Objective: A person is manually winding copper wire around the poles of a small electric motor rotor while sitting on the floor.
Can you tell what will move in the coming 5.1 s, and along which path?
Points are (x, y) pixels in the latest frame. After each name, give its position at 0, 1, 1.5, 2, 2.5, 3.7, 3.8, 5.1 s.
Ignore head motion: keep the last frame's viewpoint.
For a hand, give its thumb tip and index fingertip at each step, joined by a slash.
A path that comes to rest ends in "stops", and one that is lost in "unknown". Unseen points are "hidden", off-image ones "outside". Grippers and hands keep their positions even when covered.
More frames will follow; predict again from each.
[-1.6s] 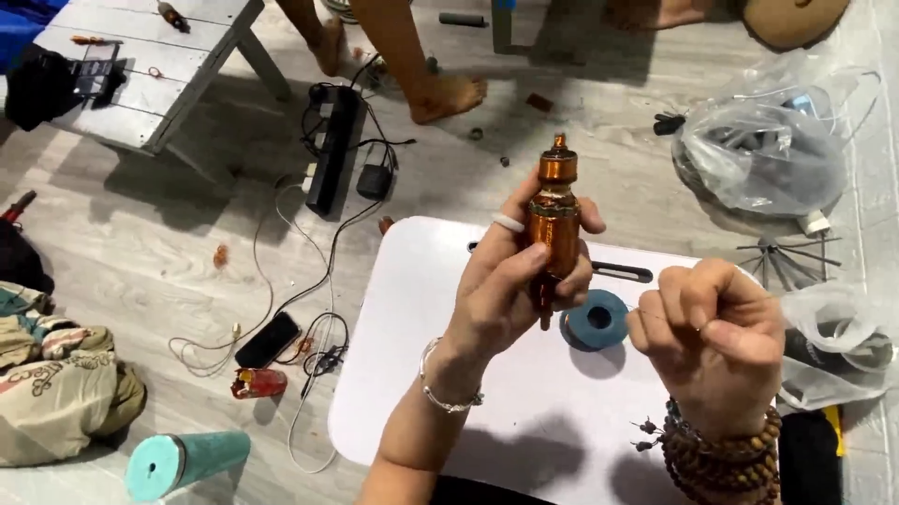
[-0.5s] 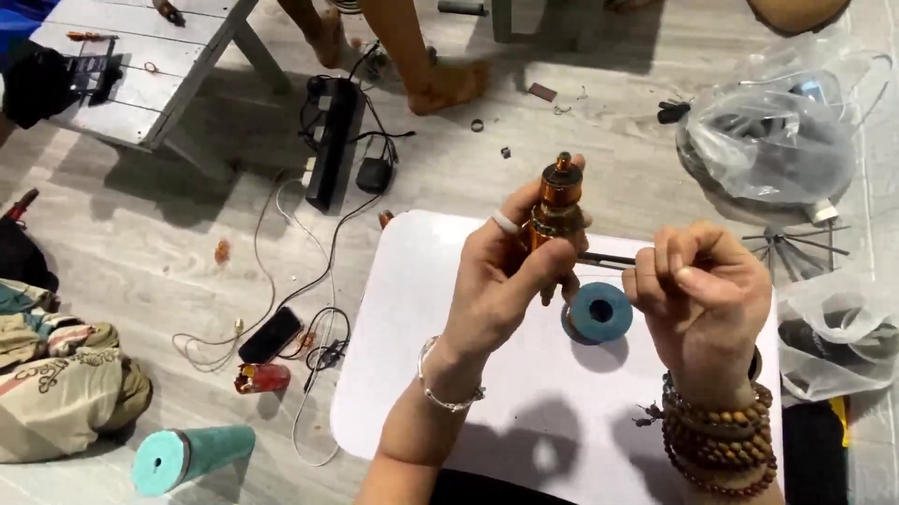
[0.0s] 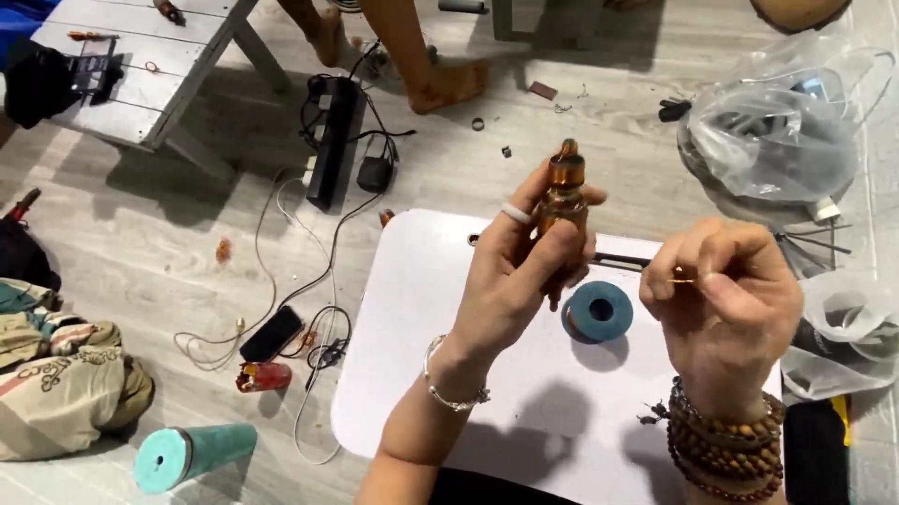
copper-wound motor rotor: (562, 219) (574, 232) (571, 248) (585, 262) (588, 265) (587, 266) (581, 263) (437, 169)
thin copper wire strand: (632, 271) (682, 313) (658, 315) (655, 308) (647, 303) (634, 311) (645, 315) hidden
left hand: (568, 237)/(560, 155) (571, 254)/(540, 157) (575, 274)/(525, 191) (588, 296)/(542, 200) (588, 295)/(555, 197) (585, 298)/(560, 195) (581, 291)/(553, 189) (419, 186)/(378, 117)
right hand: (703, 271)/(713, 270) (826, 349)/(829, 340) (677, 397)/(700, 336) (658, 335)/(664, 313) (662, 307)/(681, 301) (641, 318)/(663, 303) (648, 315)/(667, 302) (887, 270)/(868, 267)

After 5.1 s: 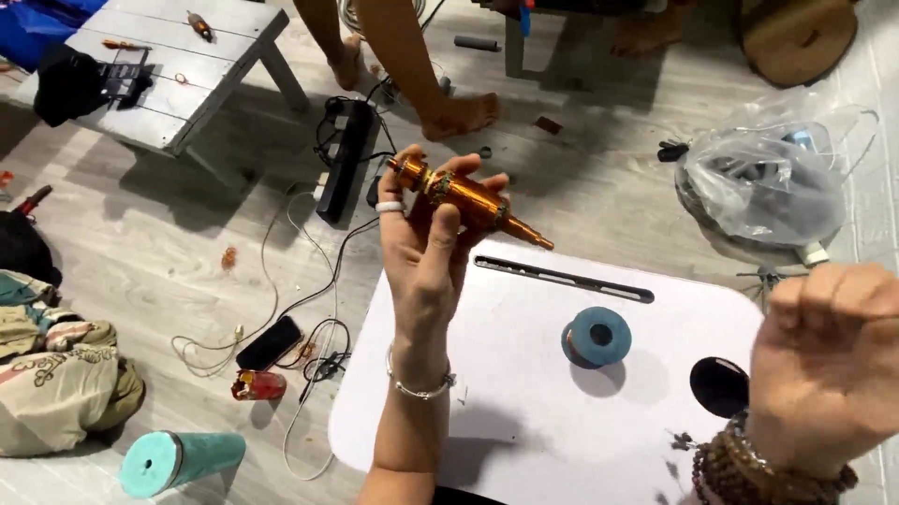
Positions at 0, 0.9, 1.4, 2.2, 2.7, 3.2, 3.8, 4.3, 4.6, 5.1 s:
copper-wound motor rotor: (469, 201) (549, 249) (546, 248) (599, 294) (645, 324) (655, 332) stops
thin copper wire strand: hidden (575, 301) (551, 322) (636, 315) (635, 411) (635, 406) (637, 396) (634, 397) (631, 400) hidden
left hand: (454, 215)/(418, 148) (549, 258)/(538, 166) (559, 268)/(568, 194) (599, 317)/(637, 251) (640, 355)/(681, 290) (640, 363)/(688, 291) stops
right hand: (884, 328)/(866, 324) (586, 318)/(588, 306) (560, 348)/(563, 337) (635, 336)/(651, 305) (664, 355)/(684, 310) (673, 361)/(688, 315) (678, 367)/(694, 322) stops

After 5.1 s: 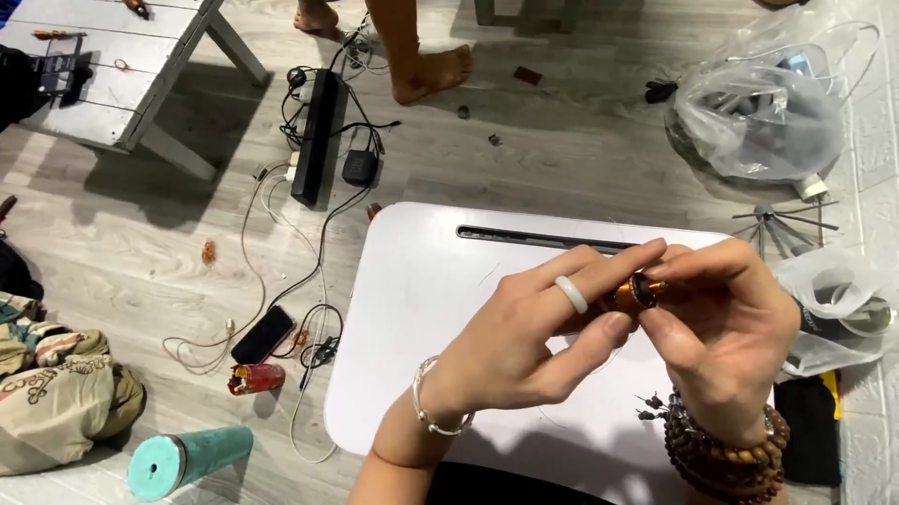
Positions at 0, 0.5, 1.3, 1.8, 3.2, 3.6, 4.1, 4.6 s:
copper-wound motor rotor: (627, 295) (625, 297) (629, 299) (509, 209) (450, 225) (457, 259) (462, 291) (585, 317)
left hand: (619, 328)/(655, 248) (621, 329)/(656, 250) (620, 333)/(658, 257) (522, 232)/(532, 162) (469, 243)/(491, 189) (473, 284)/(503, 227) (480, 318)/(510, 273) (588, 341)/(613, 292)
right hand: (654, 323)/(670, 278) (650, 322)/(670, 281) (652, 328)/(668, 289) (539, 326)/(540, 287) (500, 285)/(505, 305) (523, 271)/(525, 269) (536, 263)/(544, 231) (641, 350)/(634, 295)

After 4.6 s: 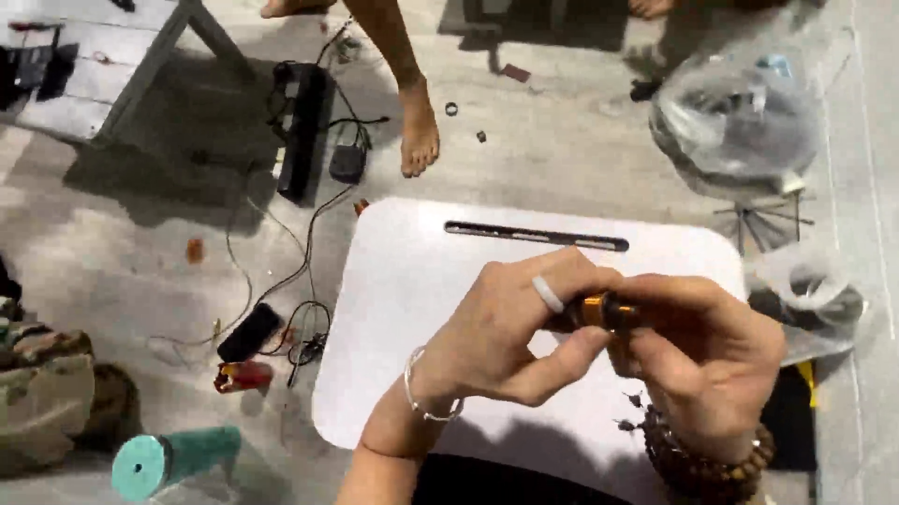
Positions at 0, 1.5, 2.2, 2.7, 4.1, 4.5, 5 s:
copper-wound motor rotor: (590, 311) (485, 217) (463, 209) (486, 213) (453, 223) (415, 219) (359, 213)
left hand: (592, 336)/(618, 286) (481, 205)/(489, 146) (464, 204)/(452, 126) (476, 208)/(483, 126) (435, 210)/(422, 135) (391, 205)/(368, 137) (313, 202)/(277, 137)
right hand: (641, 345)/(635, 290) (526, 292)/(504, 241) (517, 283)/(508, 290) (515, 284)/(516, 298) (498, 282)/(499, 303) (488, 277)/(495, 295) (483, 276)/(488, 297)

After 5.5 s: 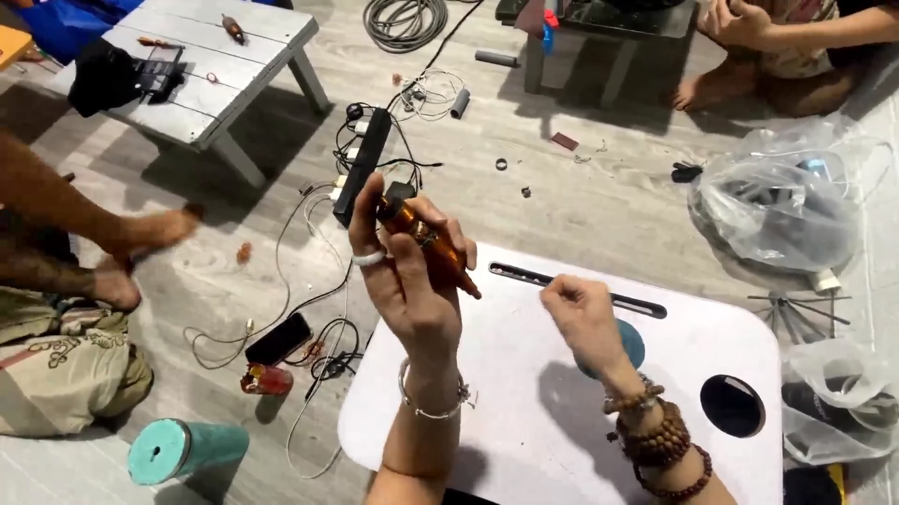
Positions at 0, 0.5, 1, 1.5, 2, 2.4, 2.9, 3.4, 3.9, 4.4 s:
copper-wound motor rotor: (430, 247) (515, 248) (545, 249) (547, 245) (563, 231) (568, 230) (604, 249) (601, 271) (591, 279) hidden
thin copper wire strand: hidden hidden (545, 325) (561, 304) (587, 310) hidden hidden hidden hidden hidden
left hand: (394, 235)/(373, 178) (510, 234)/(495, 169) (544, 241)/(532, 168) (538, 253)/(530, 164) (566, 259)/(571, 168) (573, 249)/(593, 181) (598, 277)/(622, 204) (607, 312)/(615, 233) (586, 321)/(604, 253) (524, 311)/(536, 262)
right hand: (546, 297)/(541, 314) (547, 349)/(544, 300) (543, 342)/(548, 335) (569, 329)/(564, 319) (600, 336)/(602, 326) (591, 346)/(596, 333) (628, 323)/(634, 312) (638, 315)/(640, 299) (635, 297)/(633, 288) (692, 291)/(691, 287)

